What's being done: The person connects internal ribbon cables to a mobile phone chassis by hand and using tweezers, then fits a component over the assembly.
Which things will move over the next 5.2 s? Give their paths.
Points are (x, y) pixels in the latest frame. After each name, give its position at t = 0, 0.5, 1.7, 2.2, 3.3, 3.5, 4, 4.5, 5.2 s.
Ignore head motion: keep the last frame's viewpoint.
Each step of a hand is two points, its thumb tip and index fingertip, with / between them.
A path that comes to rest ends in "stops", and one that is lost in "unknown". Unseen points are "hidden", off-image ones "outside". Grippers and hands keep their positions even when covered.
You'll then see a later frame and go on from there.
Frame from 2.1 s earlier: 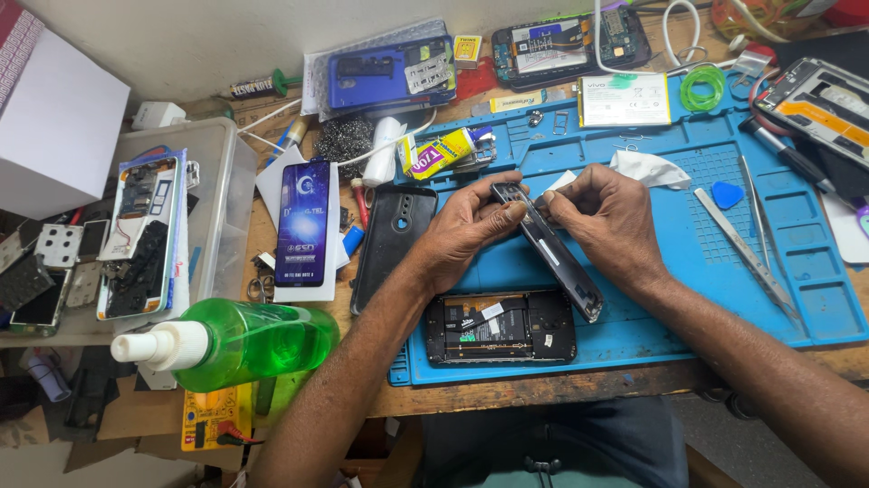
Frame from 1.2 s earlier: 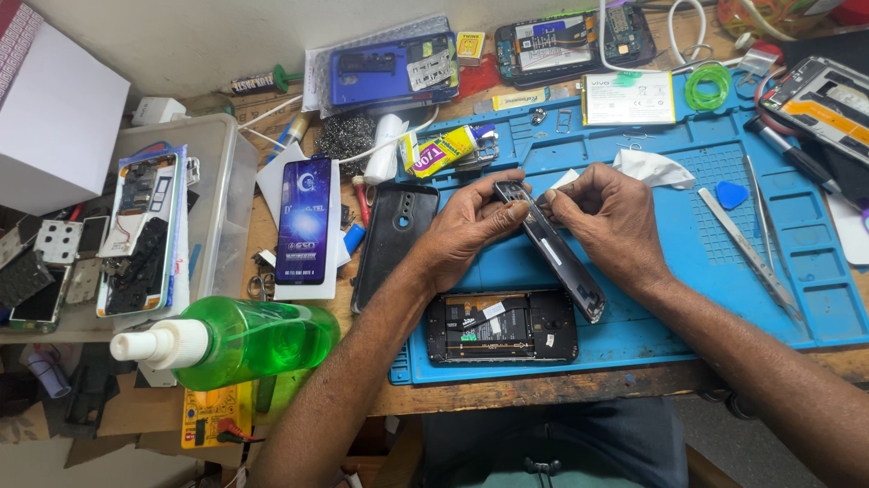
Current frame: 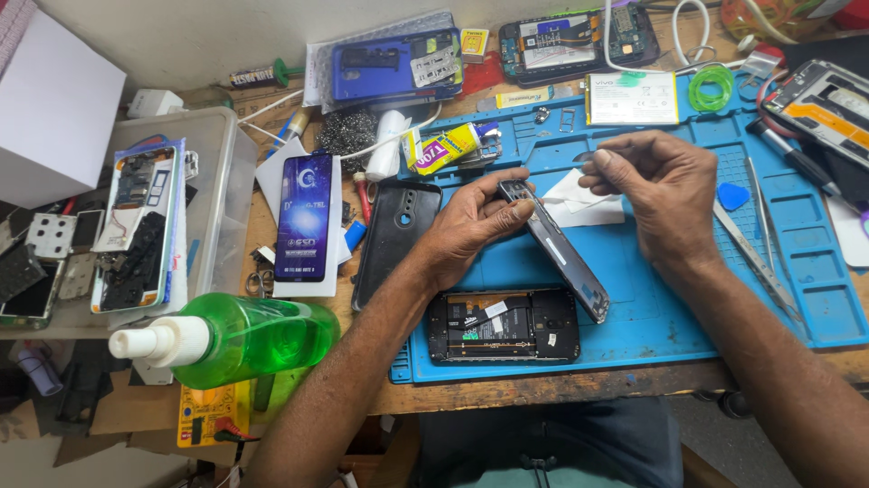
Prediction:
small thin metal blade: (587, 157) (610, 196) (554, 186) (556, 183) hidden hidden hidden hidden (555, 183)
right hand: (599, 159)/(597, 151) (606, 201)/(596, 188) (553, 191)/(549, 180) stops

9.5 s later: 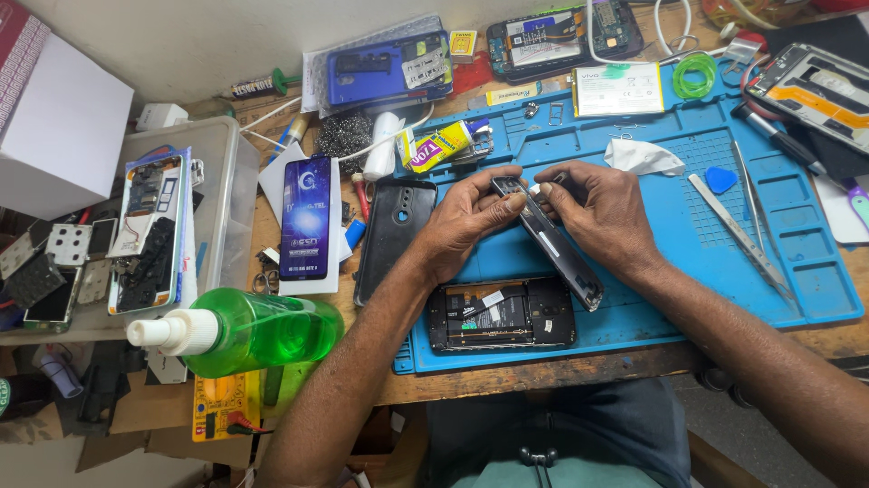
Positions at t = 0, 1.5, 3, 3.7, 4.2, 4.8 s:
small thin metal blade: (553, 182) (548, 182) (546, 177) (540, 177) (528, 180) (529, 178)
right hand: (546, 187)/(539, 181) (548, 187)/(544, 172) (542, 187)/(536, 165) (534, 190)/(523, 170) (525, 192)/(518, 174) (525, 196)/(511, 175)

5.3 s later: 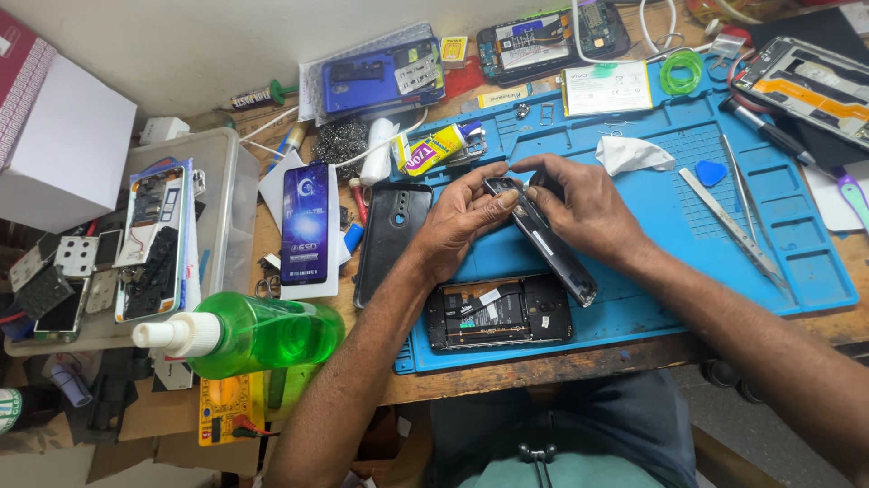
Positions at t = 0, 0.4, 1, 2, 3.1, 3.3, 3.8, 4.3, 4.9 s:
grey phone back panel: (543, 241) (543, 241) (543, 242) (545, 235) (554, 228) (554, 229) (554, 228) (553, 228) (542, 227)
left hand: (509, 198)/(508, 169) (509, 199)/(508, 169) (509, 200)/(508, 171) (509, 206)/(507, 169) (517, 216)/(507, 171) stops
right hand: (530, 191)/(519, 166) (529, 195)/(519, 170) (532, 193)/(523, 172) (544, 185)/(547, 175) (542, 188)/(539, 177) (542, 189)/(539, 177) (541, 190)/(534, 180) (538, 186)/(532, 181) (533, 193)/(531, 191)

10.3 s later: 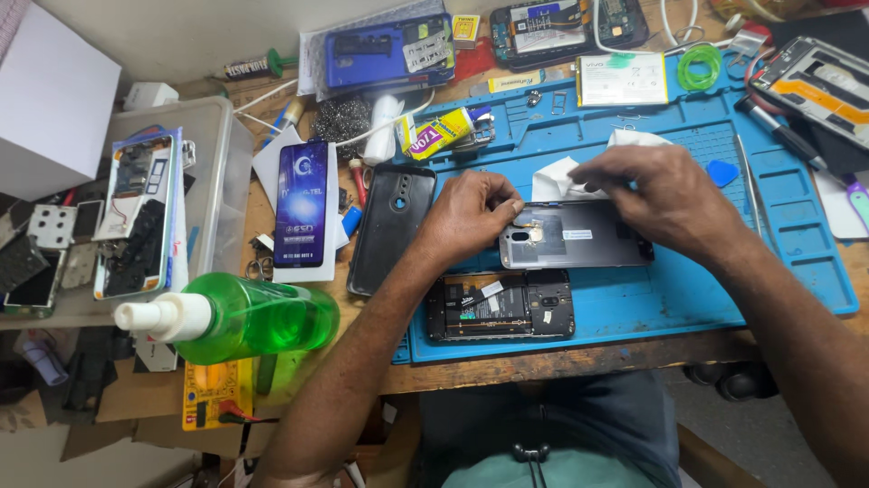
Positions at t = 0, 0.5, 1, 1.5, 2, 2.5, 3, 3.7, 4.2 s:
grey phone back panel: (576, 233) (572, 236) (578, 226) (564, 249) (563, 246) (561, 245) (560, 248) stops
small thin metal blade: (582, 187) (572, 185) (561, 182) (543, 197) (526, 210) (522, 212) (522, 212) hidden hidden
left hand: (518, 206)/(515, 208) (517, 207)/(512, 213) (513, 203)/(506, 218) (515, 211)/(509, 218) (513, 214)/(504, 223) stops
right hand: (587, 186)/(574, 177) (555, 209)/(559, 201) (568, 192)/(543, 163) (547, 203)/(536, 196) (543, 215)/(547, 208) (541, 218)/(538, 209) (534, 211)/(536, 206) stops

